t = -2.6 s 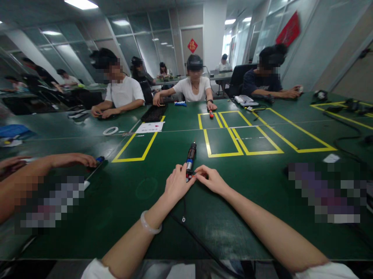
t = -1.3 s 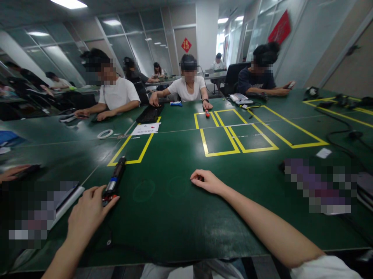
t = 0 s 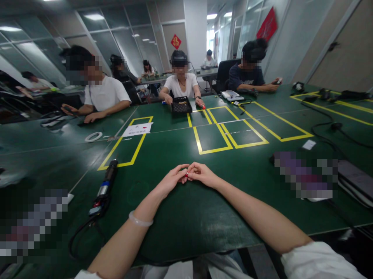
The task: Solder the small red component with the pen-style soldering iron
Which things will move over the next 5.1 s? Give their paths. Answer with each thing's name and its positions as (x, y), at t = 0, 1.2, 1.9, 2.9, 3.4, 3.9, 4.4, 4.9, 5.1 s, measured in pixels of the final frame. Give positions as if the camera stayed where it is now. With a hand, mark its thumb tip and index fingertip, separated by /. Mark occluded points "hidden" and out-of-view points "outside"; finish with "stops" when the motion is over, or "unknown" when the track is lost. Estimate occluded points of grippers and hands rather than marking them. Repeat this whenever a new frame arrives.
black and blue pen-style soldering iron: (105, 187) (105, 187) (115, 181) (178, 161) (177, 161) (148, 170) (112, 180) (108, 182) (108, 182)
small red component: (188, 174) (186, 176) (185, 177) (185, 175) (184, 175) (146, 190) (110, 198) (129, 181) (168, 178)
left hand: (188, 170)/(190, 168) (129, 189)/(119, 175) (127, 198)/(118, 189) (186, 180)/(178, 169) (183, 177)/(176, 164) (150, 189)/(143, 176) (114, 197)/(106, 186) (132, 184)/(131, 181) (167, 172)/(170, 166)
right hand: (187, 175)/(189, 173) (187, 178)/(187, 175) (187, 179)/(186, 176) (188, 177)/(187, 175) (187, 180)/(182, 174) (188, 180)/(184, 178) (187, 180)/(184, 180) (187, 180)/(184, 180) (187, 177)/(185, 176)

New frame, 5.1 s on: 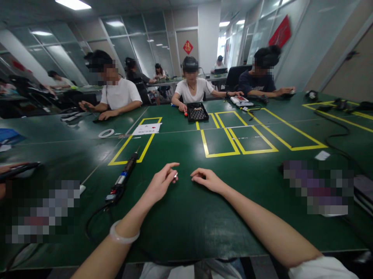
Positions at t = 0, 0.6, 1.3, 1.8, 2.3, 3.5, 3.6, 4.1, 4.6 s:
black and blue pen-style soldering iron: (123, 177) (123, 177) (123, 177) (123, 177) (124, 175) (186, 163) stops
small red component: (175, 177) (194, 175) (193, 174) (193, 174) (193, 175) (191, 176) (191, 176) (190, 177) (184, 179)
left hand: (175, 171)/(178, 166) (195, 172)/(195, 171) (193, 177)/(193, 173) (164, 181)/(166, 168) (123, 198)/(120, 185) (193, 185)/(187, 170) (193, 185)/(187, 168) (192, 182)/(186, 168) (187, 179)/(181, 165)

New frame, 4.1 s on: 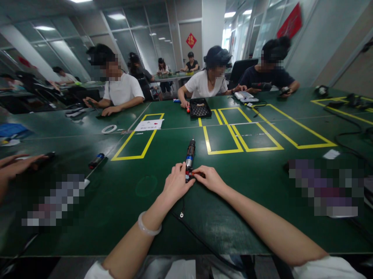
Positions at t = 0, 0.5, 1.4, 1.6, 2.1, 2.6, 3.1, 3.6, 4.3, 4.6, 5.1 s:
black and blue pen-style soldering iron: (189, 160) (187, 158) (126, 169) (125, 169) (122, 171) (122, 171) (122, 171) (122, 171) (123, 170) (141, 165) (187, 159)
small red component: (191, 174) (185, 175) (121, 185) (120, 184) (156, 179) (193, 175) (193, 175) (193, 176) (190, 177) (190, 177) (193, 172)
left hand: (193, 179)/(187, 164) (188, 175)/(182, 162) (125, 185)/(117, 175) (124, 184)/(119, 184) (187, 170)/(191, 168) (195, 175)/(193, 176) (193, 178)/(192, 177) (153, 175)/(145, 157) (126, 188)/(120, 179) (147, 181)/(139, 174) (191, 178)/(184, 170)

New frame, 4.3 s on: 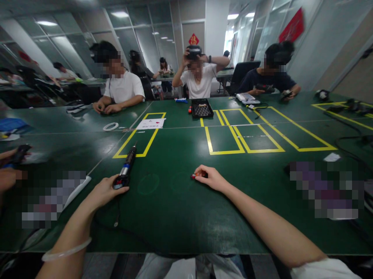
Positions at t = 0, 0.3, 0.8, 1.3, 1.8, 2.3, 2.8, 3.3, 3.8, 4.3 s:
black and blue pen-style soldering iron: (126, 167) (144, 163) (191, 158) (195, 159) (192, 158) (152, 164) (125, 167) stops
small red component: (193, 177) (193, 177) (196, 171) (197, 173) (191, 173) (144, 183) (118, 185) (123, 172) (194, 176) (197, 174)
left hand: (129, 186)/(122, 177) (150, 179)/(141, 172) (194, 178)/(186, 170) (196, 178)/(191, 162) (193, 173)/(186, 161) (148, 182)/(142, 170) (121, 184)/(115, 174) (126, 173)/(124, 173) (197, 171)/(200, 164) (198, 173)/(196, 177)

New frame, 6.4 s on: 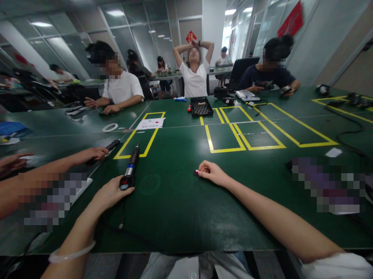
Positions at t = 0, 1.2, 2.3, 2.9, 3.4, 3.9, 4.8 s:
black and blue pen-style soldering iron: (131, 167) (191, 158) (191, 157) (143, 168) (123, 171) stops
small red component: (196, 171) (198, 171) (192, 173) (137, 186) (117, 189) (164, 172) (198, 172)
left hand: (134, 186)/(128, 178) (196, 177)/(187, 170) (195, 173)/(188, 161) (140, 185)/(134, 172) (119, 191)/(115, 183) (163, 173)/(164, 172) (199, 175)/(199, 173)
right hand: (198, 173)/(200, 171) (197, 173)/(198, 172) (201, 175)/(193, 173) (200, 178)/(195, 178) (199, 178)/(195, 178) (199, 178)/(195, 176) (199, 174)/(200, 171)

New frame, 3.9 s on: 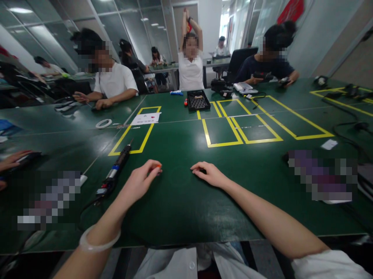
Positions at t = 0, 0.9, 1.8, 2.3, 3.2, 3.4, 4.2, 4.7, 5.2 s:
black and blue pen-style soldering iron: (116, 170) (116, 170) (116, 170) (143, 165) (190, 155) (190, 155) (188, 155) (141, 163) (118, 168)
small red component: (159, 167) (194, 167) (194, 169) (193, 170) (195, 169) (194, 170) (186, 173) (134, 184) (111, 187)
left hand: (158, 169)/(160, 168) (196, 170)/(195, 168) (137, 177)/(131, 163) unknown

